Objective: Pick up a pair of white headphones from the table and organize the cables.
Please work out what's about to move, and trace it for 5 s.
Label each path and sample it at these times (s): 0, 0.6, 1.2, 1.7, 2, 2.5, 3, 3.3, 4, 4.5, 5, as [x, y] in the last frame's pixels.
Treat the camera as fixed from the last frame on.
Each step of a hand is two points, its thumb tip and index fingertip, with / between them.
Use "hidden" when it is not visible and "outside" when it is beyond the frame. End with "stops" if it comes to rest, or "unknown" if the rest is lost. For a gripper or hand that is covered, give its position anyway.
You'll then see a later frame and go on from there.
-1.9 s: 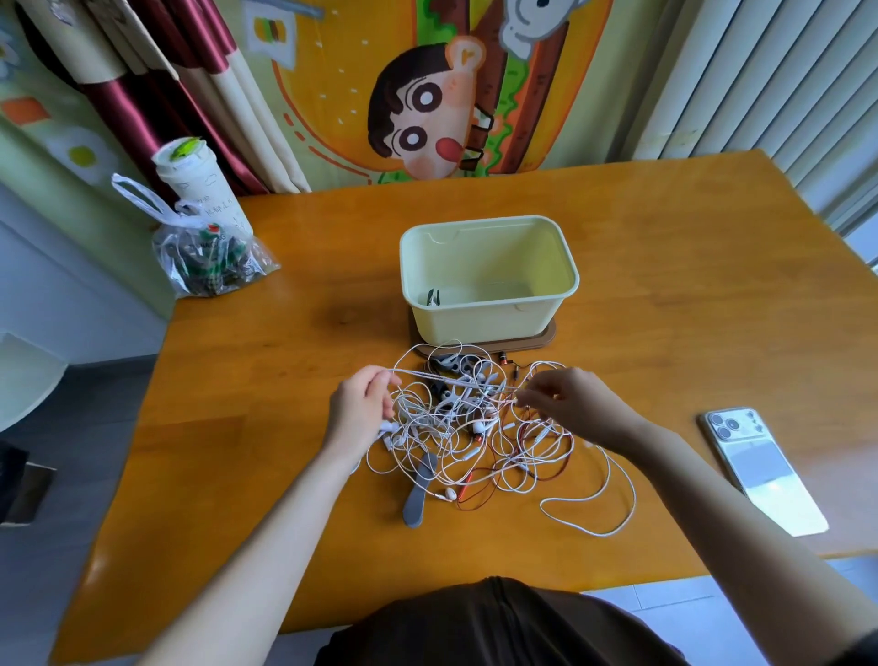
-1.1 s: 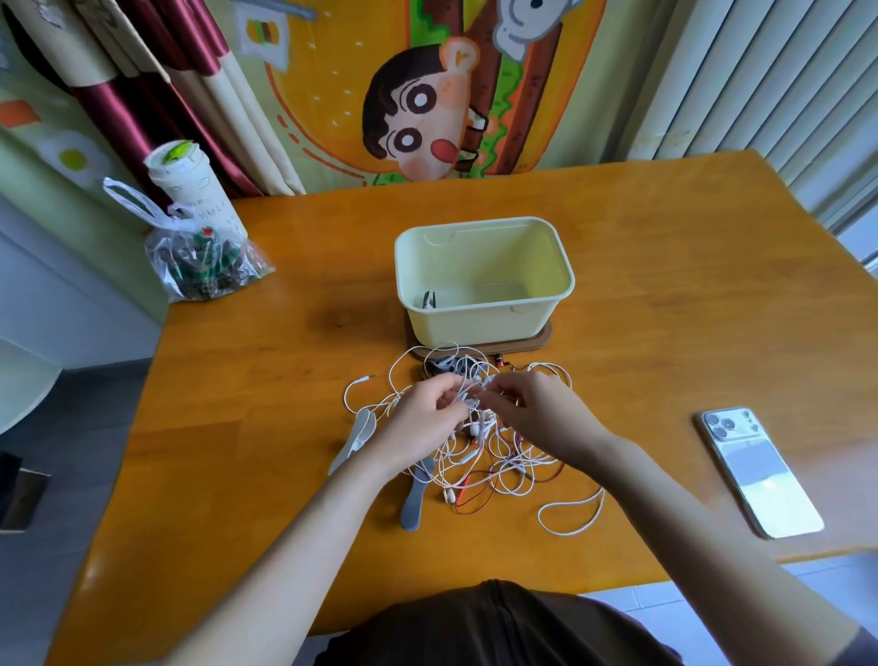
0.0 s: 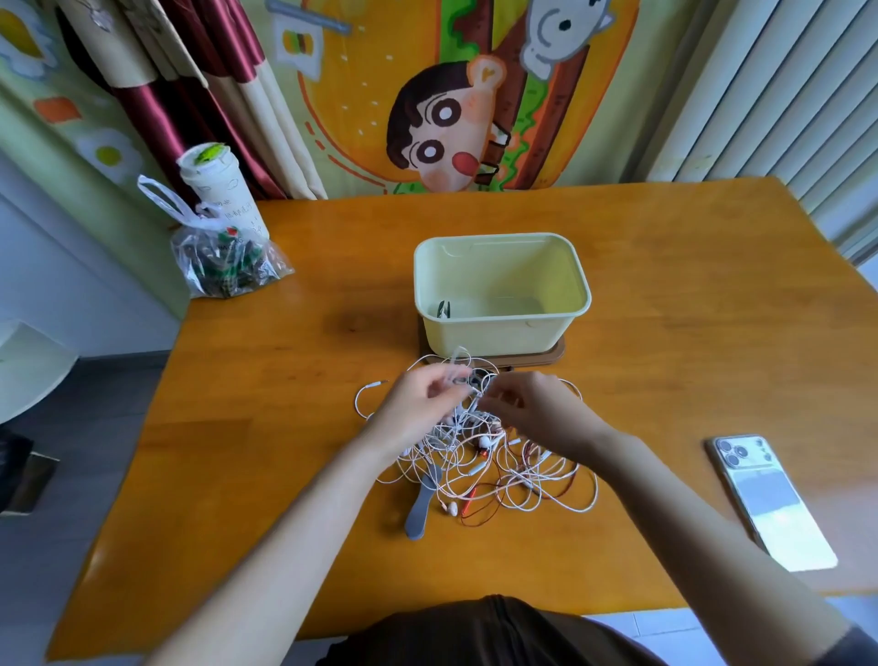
white wired earphones: [473, 390] [419, 389] [475, 386] [440, 352] [446, 318] [447, 334] [471, 380] [474, 399] [458, 405] [466, 429] [470, 427]
white and light gray cable winder: [364, 444] [364, 444] [364, 444] [364, 444] [364, 444] [364, 444] [364, 444] [364, 444] [364, 444] [366, 439] [368, 416]
left hand: [465, 385]/[475, 370] [353, 342]/[372, 353] [476, 389]/[480, 343] [388, 332]/[394, 349] [387, 338]/[394, 352] [425, 358]/[433, 355] [474, 381]/[483, 377] [457, 398]/[460, 405] [465, 419]/[461, 395] [369, 460]/[355, 443] [374, 425]/[383, 435]
right hand: [478, 398]/[484, 411] [506, 414]/[524, 431] [475, 394]/[480, 421] [548, 372]/[544, 392] [569, 258]/[557, 272] [506, 321]/[515, 341] [468, 396]/[459, 352] [495, 383]/[490, 398] [449, 412]/[455, 426] [472, 422]/[469, 437] [476, 418]/[473, 433]

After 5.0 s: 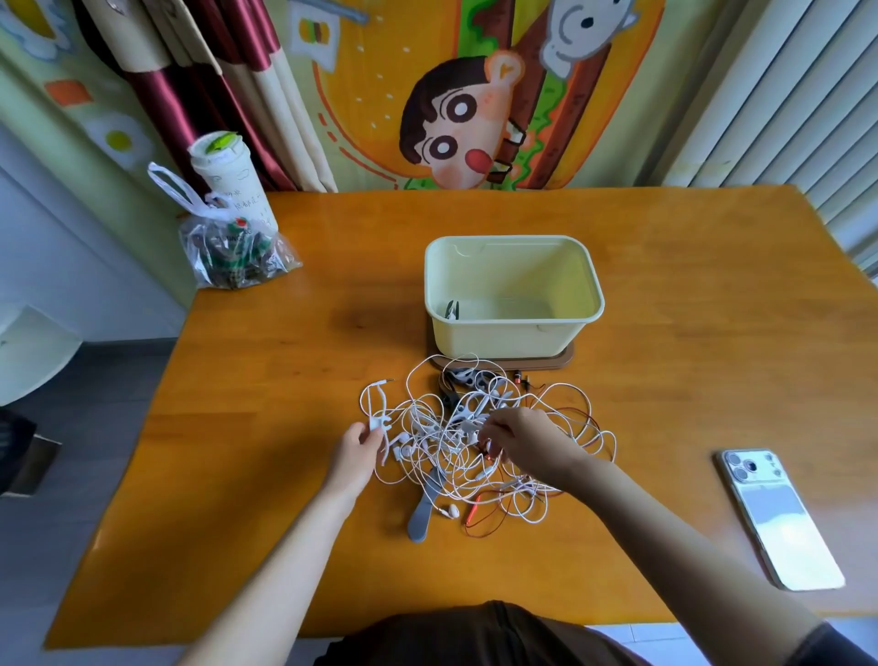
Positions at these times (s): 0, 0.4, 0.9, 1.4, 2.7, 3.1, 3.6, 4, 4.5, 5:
white wired earphones: [477, 431] [458, 392] [468, 395] [481, 396] [485, 400] [485, 406] stops
white and light gray cable winder: [376, 419] [463, 401] [487, 418] [495, 416] [505, 423] [502, 429] [497, 448] [499, 430] stops
left hand: [379, 425]/[388, 435] [455, 404]/[453, 397] [477, 418]/[476, 402] [482, 403]/[486, 402] [491, 402]/[495, 409] [483, 406]/[489, 413] [494, 422]/[494, 426] [496, 412]/[495, 409] [486, 412]/[491, 410] [490, 415]/[496, 410]
right hand: [484, 422]/[480, 438] [468, 385]/[460, 392] [480, 378]/[476, 392] [492, 391]/[492, 395] [497, 398]/[500, 400] [501, 404]/[503, 413] [495, 385]/[497, 390] [496, 409]/[491, 407] [504, 413]/[506, 421] [496, 414]/[507, 400]

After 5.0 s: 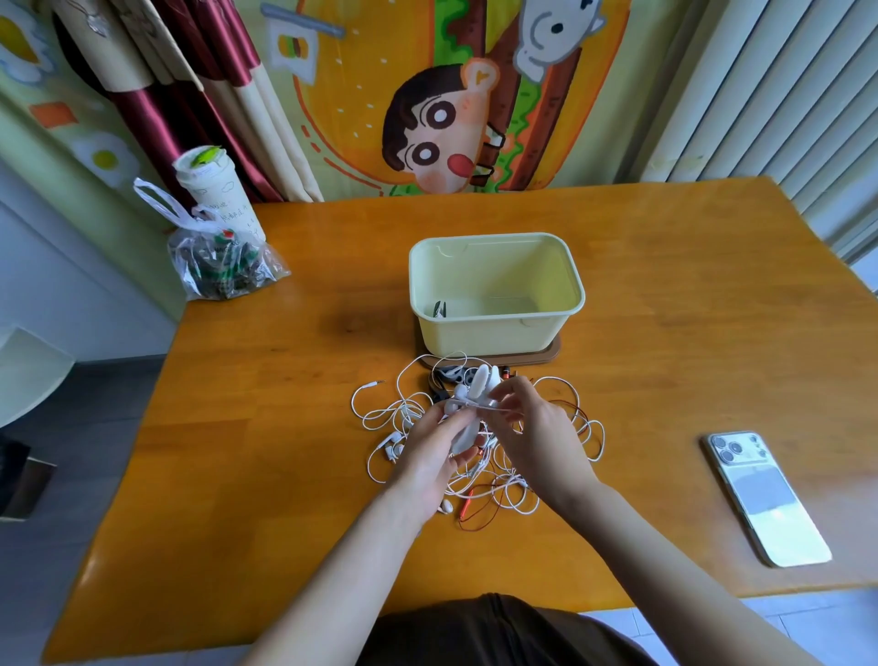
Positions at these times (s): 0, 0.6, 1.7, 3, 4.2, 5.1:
white wired earphones: [466, 401] [465, 400] [461, 396] [467, 419] [444, 369] [446, 383]
white and light gray cable winder: [472, 409] [472, 409] [467, 395] [477, 433] [454, 360] [452, 377]
left hand: [476, 407]/[482, 402] [474, 402]/[480, 399] [466, 389]/[473, 393] [473, 432]/[474, 421] [451, 353]/[453, 361] [448, 364]/[456, 368]
right hand: [481, 406]/[491, 392] [472, 403]/[474, 394] [468, 398]/[481, 396] [495, 417]/[494, 420] [458, 401]/[453, 401] [471, 408]/[471, 413]

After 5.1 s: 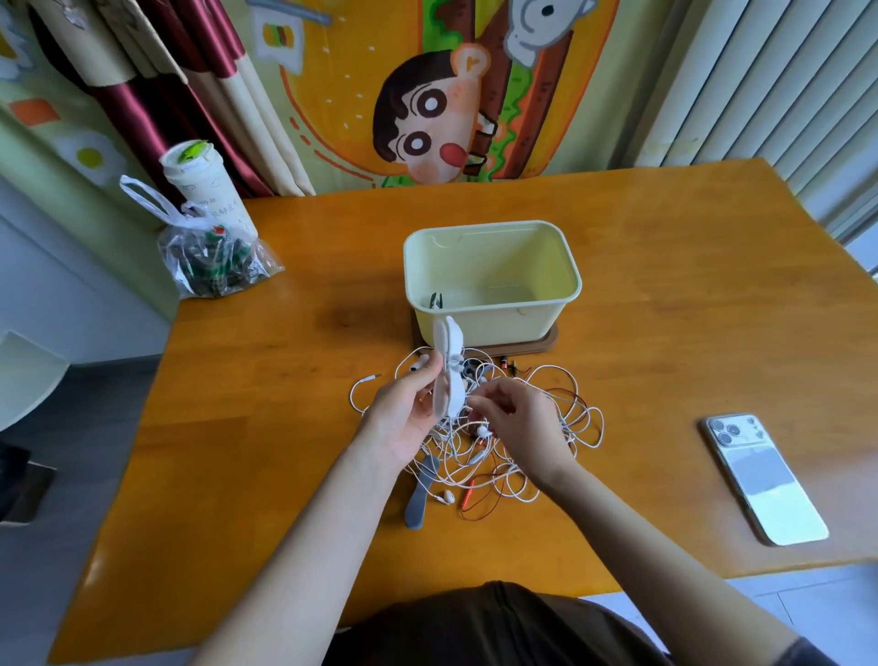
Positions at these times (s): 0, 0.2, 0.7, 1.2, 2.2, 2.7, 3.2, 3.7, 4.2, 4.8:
white wired earphones: [444, 373] [460, 387] [436, 382] [444, 375] [461, 401] [456, 393] [432, 381] [449, 376] [466, 410] [442, 376]
white and light gray cable winder: [450, 368] [468, 397] [445, 383] [445, 365] [468, 410] [464, 396] [439, 377] [458, 376] [472, 417] [449, 375]
left hand: [446, 355]/[454, 359] [472, 394]/[466, 385] [445, 372]/[434, 381] [438, 350]/[450, 353] [468, 411]/[464, 395] [468, 399]/[459, 383] [434, 365]/[437, 380] [454, 364]/[463, 366] [474, 425]/[473, 409] [450, 370]/[439, 367]
right hand: [470, 398]/[470, 404] [492, 383]/[490, 386] [459, 388]/[459, 395] [450, 413]/[446, 422] [499, 368]/[514, 386] [490, 354]/[501, 368] [448, 418]/[436, 406] [488, 402]/[489, 418] [496, 389]/[499, 398] [470, 388]/[468, 388]

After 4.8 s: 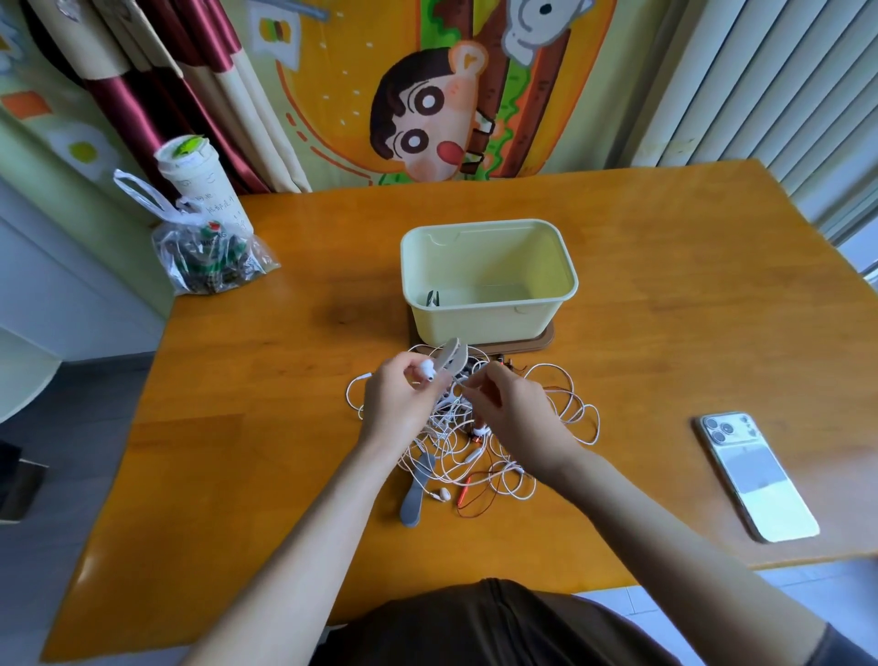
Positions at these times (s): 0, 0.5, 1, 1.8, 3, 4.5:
white wired earphones: [439, 373] [440, 358] [444, 340] [471, 400] [473, 423] [464, 378]
white and light gray cable winder: [446, 372] [448, 355] [452, 334] [475, 407] [474, 432] [474, 377]
left hand: [447, 367]/[436, 365] [447, 351]/[443, 352] [447, 324]/[450, 329] [477, 416]/[463, 402] [473, 446]/[462, 428] [470, 363]/[471, 368]
right hand: [467, 385]/[465, 385] [482, 377]/[478, 352] [473, 391]/[467, 382] [508, 371]/[518, 381] [510, 392]/[520, 402] [482, 419]/[473, 421]

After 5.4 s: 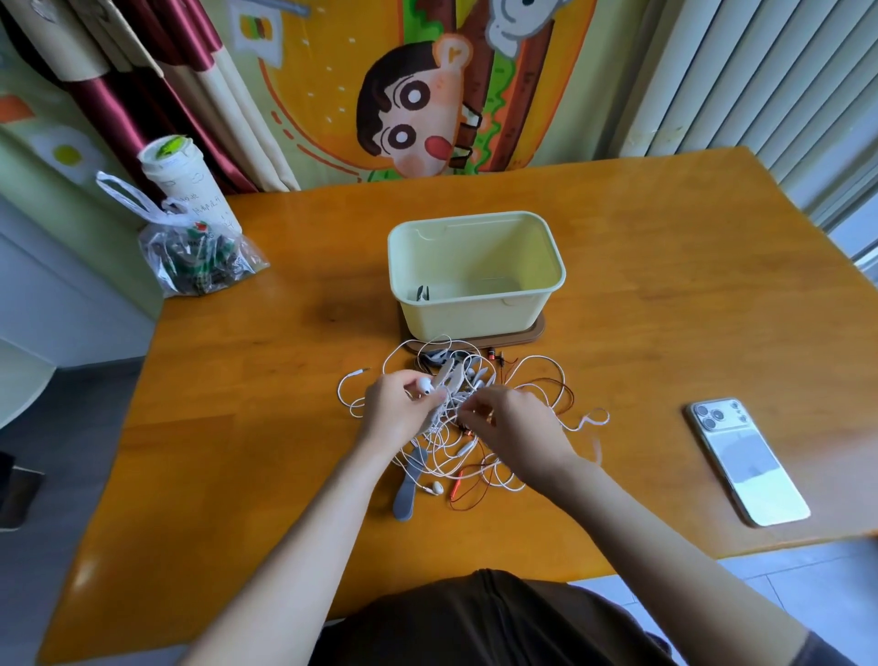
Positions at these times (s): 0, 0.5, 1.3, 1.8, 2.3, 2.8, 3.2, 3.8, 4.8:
white wired earphones: [438, 389] [439, 370] [442, 404] [435, 368] [458, 421] [433, 379] [456, 374] [429, 375] [454, 414]
white and light gray cable winder: [444, 393] [447, 365] [448, 409] [445, 365] [462, 432] [442, 379] [465, 373] [435, 370] [461, 424]
left hand: [445, 386]/[435, 383] [442, 353]/[448, 359] [446, 409]/[438, 396] [437, 350]/[443, 356] [464, 437]/[464, 419] [436, 366]/[436, 375] [461, 362]/[474, 363] [430, 353]/[438, 356] [464, 421]/[462, 413]
right hand: [460, 407]/[460, 407] [460, 423]/[444, 407] [481, 391]/[486, 396] [452, 435]/[441, 426] [489, 401]/[496, 404] [449, 414]/[441, 406] [467, 412]/[465, 420] [444, 442]/[439, 443] [488, 380]/[491, 385]

